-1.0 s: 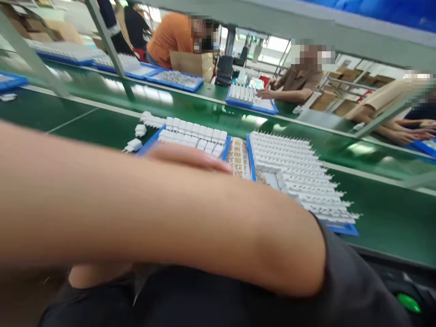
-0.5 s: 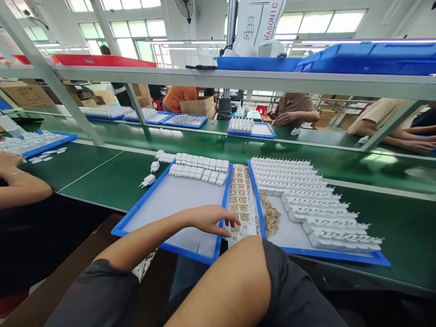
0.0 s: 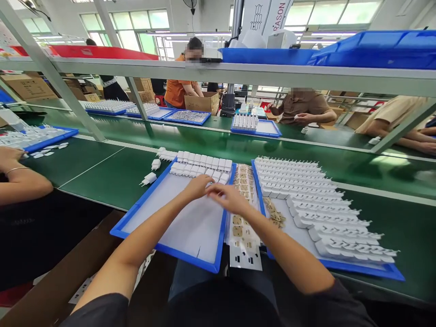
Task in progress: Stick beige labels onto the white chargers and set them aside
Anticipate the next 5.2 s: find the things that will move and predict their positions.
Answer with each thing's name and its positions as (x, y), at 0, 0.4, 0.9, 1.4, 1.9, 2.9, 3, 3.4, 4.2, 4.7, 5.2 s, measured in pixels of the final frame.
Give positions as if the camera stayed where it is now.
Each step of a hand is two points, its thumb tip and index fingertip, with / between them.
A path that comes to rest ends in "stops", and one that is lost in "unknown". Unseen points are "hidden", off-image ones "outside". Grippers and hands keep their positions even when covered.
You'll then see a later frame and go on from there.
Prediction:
white charger: (223, 178) (220, 181) (218, 201) (224, 174) (225, 175) (222, 178) stops
white charger: (264, 191) (264, 191) (264, 191) (264, 191) (264, 191) (264, 191) (264, 191) (264, 191) (264, 191) (263, 203) (235, 228)
beige label: hidden hidden hidden hidden hidden hidden hidden (244, 235) (270, 235) (272, 232) (241, 241)
left hand: (213, 188)/(217, 185) (214, 180)/(218, 177) (219, 212)/(219, 192) (228, 177)/(224, 170) (228, 179)/(223, 171) (241, 219)/(246, 209) (241, 219)/(246, 209) (239, 228)/(247, 213) (265, 199)/(262, 184) (266, 207)/(257, 196) (236, 237)/(234, 223)
right hand: (213, 187)/(213, 180) (218, 188)/(219, 178) (219, 213)/(220, 194) (264, 213)/(267, 200) (274, 230)/(269, 224) (242, 232)/(242, 230) (243, 233)/(242, 228) (242, 239)/(242, 231) (273, 237)/(271, 238) (277, 237)/(274, 236) (249, 237)/(247, 238)

